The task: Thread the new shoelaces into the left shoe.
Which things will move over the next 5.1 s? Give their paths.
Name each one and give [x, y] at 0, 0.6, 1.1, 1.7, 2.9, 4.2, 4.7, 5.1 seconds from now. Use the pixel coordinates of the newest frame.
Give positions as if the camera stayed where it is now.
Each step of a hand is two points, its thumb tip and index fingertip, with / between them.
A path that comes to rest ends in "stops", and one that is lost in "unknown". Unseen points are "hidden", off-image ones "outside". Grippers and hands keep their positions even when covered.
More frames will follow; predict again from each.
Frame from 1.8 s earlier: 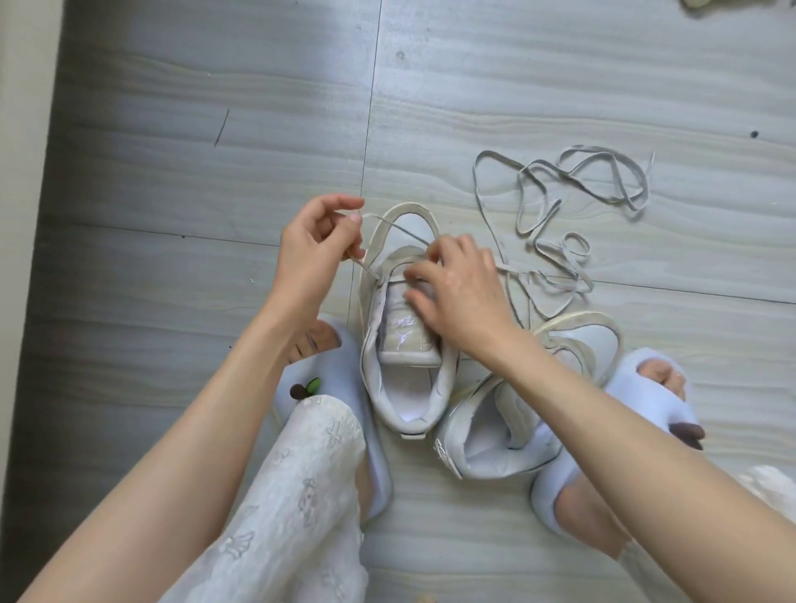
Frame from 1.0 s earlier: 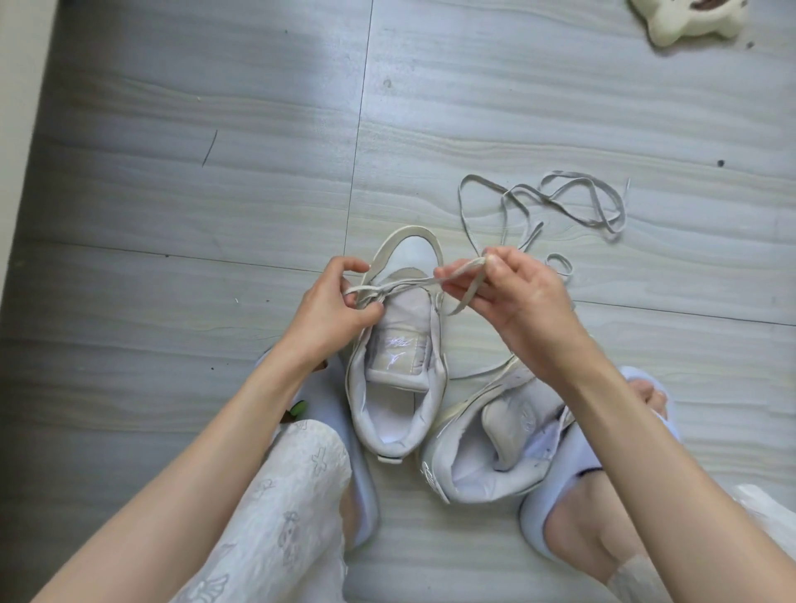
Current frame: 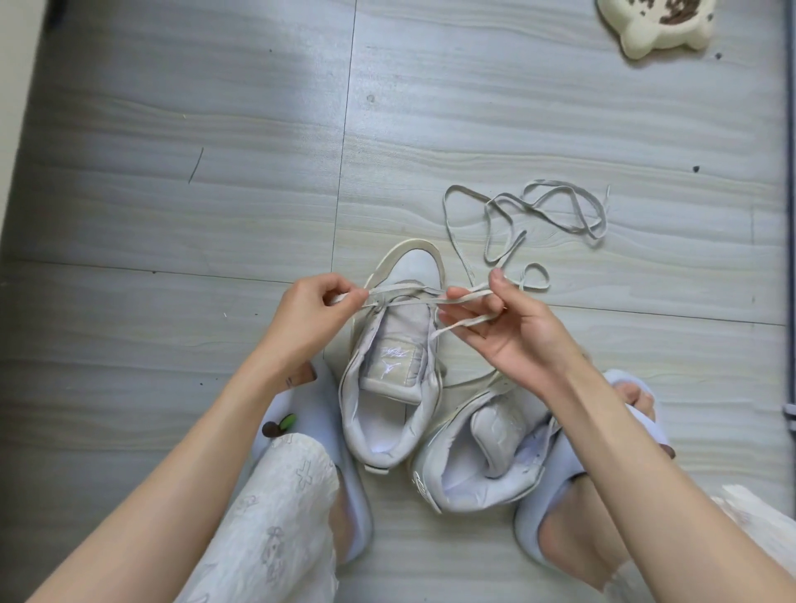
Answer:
white sneaker: [393, 361] [429, 373] [411, 356] [402, 347] [398, 358] [398, 358] [398, 358] [383, 360]
flat off-white shoelace: [417, 300] [429, 303] [384, 292] [424, 323] [416, 236] [442, 276] [446, 239] [456, 249]
left hand: [364, 289]/[359, 305] [364, 272]/[357, 296] [359, 277]/[343, 275] [363, 314]/[366, 308] [294, 227]/[294, 242] [338, 169]/[338, 174] [466, 277]/[468, 254] [419, 261]/[411, 267]
right hand: [490, 273]/[501, 307] [501, 312]/[516, 333] [408, 270]/[408, 275] [475, 348]/[484, 364] [557, 247]/[540, 257] [539, 250]/[515, 255] [484, 229]/[455, 231] [522, 221]/[499, 218]

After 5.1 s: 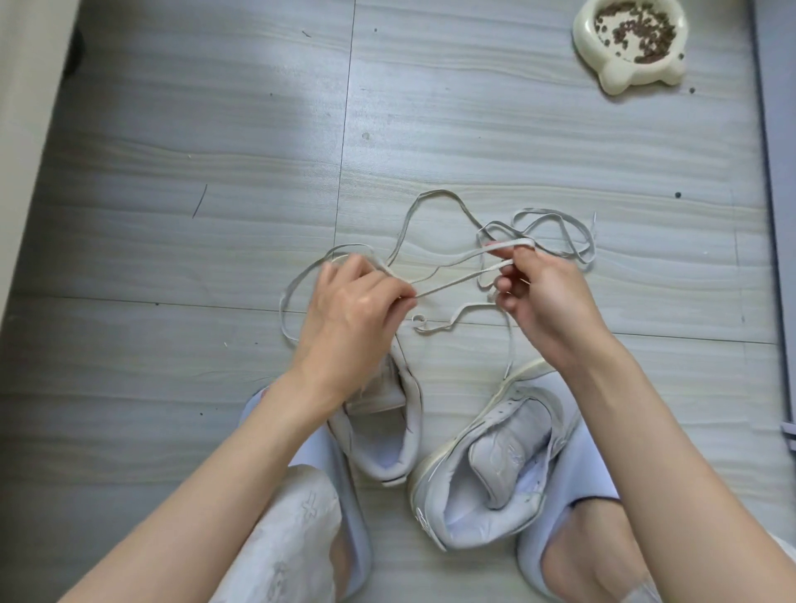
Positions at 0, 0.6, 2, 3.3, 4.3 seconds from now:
white sneaker: [379, 388] [372, 383] [375, 377] [371, 378] [356, 366]
flat off-white shoelace: [448, 280] [404, 313] [399, 320] [390, 326] [271, 308]
left hand: [413, 292]/[405, 297] [382, 306]/[390, 299] [381, 321]/[382, 312] [353, 308]/[359, 312] [152, 270]/[173, 315]
right hand: [511, 252]/[488, 249] [404, 307]/[391, 336] [400, 306]/[398, 312] [381, 334]/[392, 320] [336, 257]/[331, 258]

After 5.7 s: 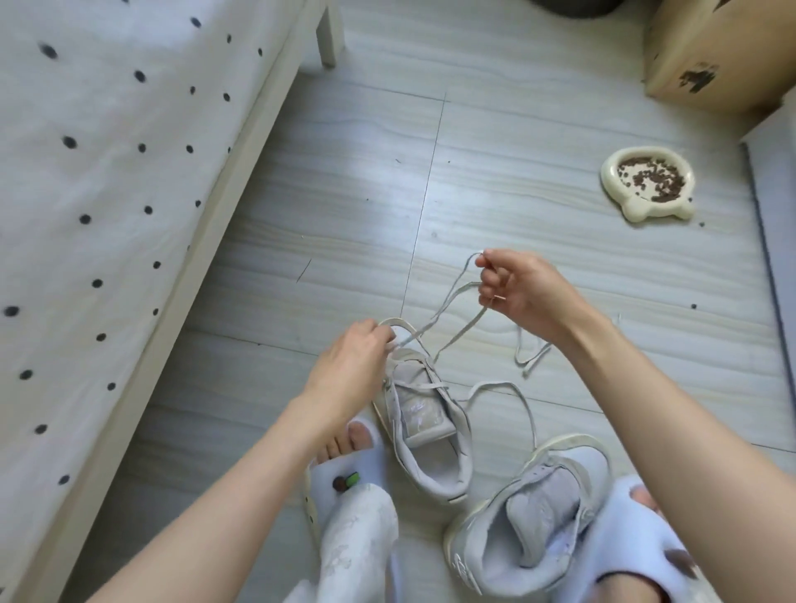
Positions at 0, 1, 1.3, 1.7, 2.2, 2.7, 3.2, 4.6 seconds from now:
flat off-white shoelace: [435, 321] [454, 360] [435, 377] [409, 365] [432, 362] [639, 491] hidden hidden
right hand: [480, 256]/[476, 266] [503, 267]/[481, 275] [522, 364]/[510, 369] [536, 428]/[535, 424] [532, 327]/[529, 316] outside unknown

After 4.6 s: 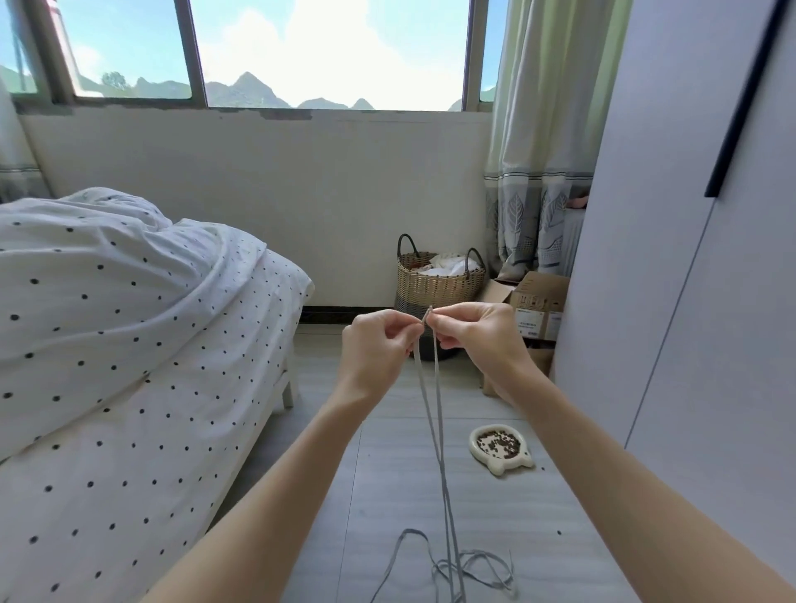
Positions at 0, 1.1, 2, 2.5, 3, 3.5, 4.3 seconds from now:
flat off-white shoelace: [440, 454] [401, 502] outside outside outside outside outside
left hand: [421, 323]/[427, 325] [404, 451]/[409, 460] outside outside outside outside outside
right hand: [427, 315]/[426, 316] [457, 331]/[451, 333] [465, 599]/outside outside outside outside outside

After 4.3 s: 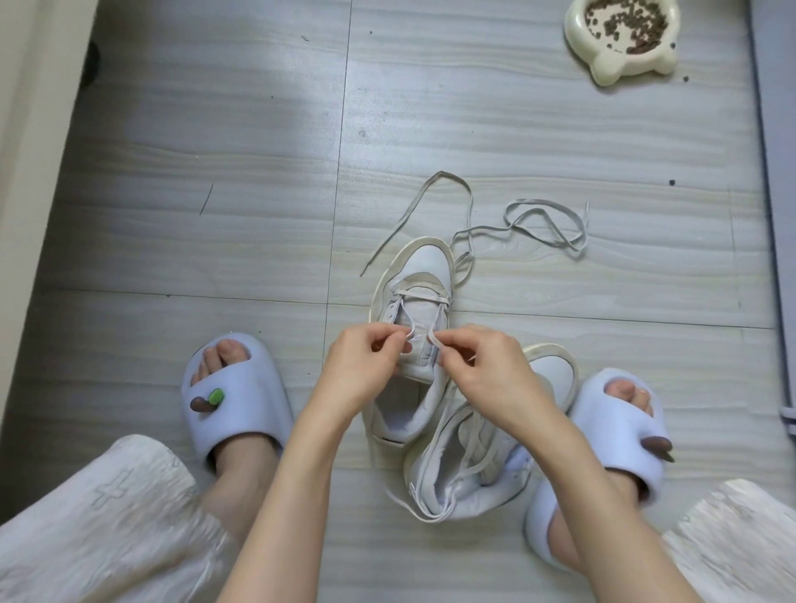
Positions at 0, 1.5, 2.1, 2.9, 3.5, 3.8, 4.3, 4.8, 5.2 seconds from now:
flat off-white shoelace: [423, 342] [423, 352] [423, 356] [413, 320] [410, 318] [411, 313] [430, 358] [407, 414] [416, 391]
left hand: [405, 329]/[417, 336] [417, 353]/[432, 375] [426, 369]/[429, 391] [366, 321]/[383, 333] [360, 312]/[370, 321] [336, 283]/[349, 305] [406, 258]/[426, 342] [330, 464]/[368, 488] [308, 426]/[356, 467]
right hand: [441, 343]/[426, 330] [429, 333]/[417, 330] [416, 348]/[411, 357] [456, 331]/[457, 344] [449, 344]/[446, 344] [471, 327]/[467, 335] [485, 311]/[479, 350] [461, 367]/[476, 388] [501, 353]/[481, 381]

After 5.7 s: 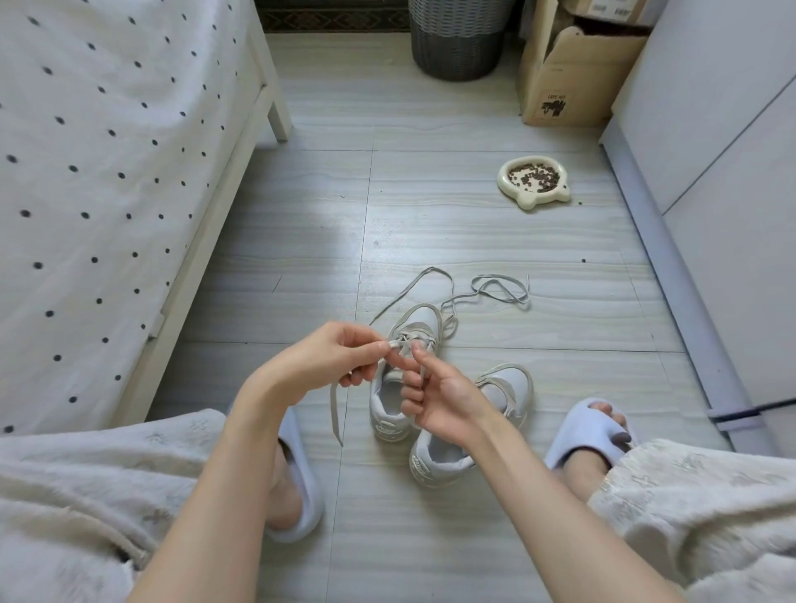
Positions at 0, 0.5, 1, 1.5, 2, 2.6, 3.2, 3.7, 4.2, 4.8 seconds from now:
flat off-white shoelace: [398, 346] [389, 359] [373, 331] [367, 327] [337, 322] [351, 344] [353, 348] [370, 348] [382, 331] [410, 327]
left hand: [391, 342]/[399, 362] [370, 371]/[375, 393] [238, 294]/[242, 308] [220, 304]/[223, 317] [222, 312]/[224, 332] [223, 300]/[242, 304] [309, 353]/[309, 331] [374, 361]/[371, 366] [346, 361]/[349, 368] [322, 360]/[329, 371]
right hand: [405, 343]/[384, 359] [397, 356]/[401, 354] [473, 363]/[466, 365] [457, 363]/[450, 367] [389, 324]/[372, 321] [393, 344]/[393, 349] [364, 329]/[366, 329] [370, 330]/[368, 330] [403, 309]/[407, 308] [478, 294]/[482, 297]

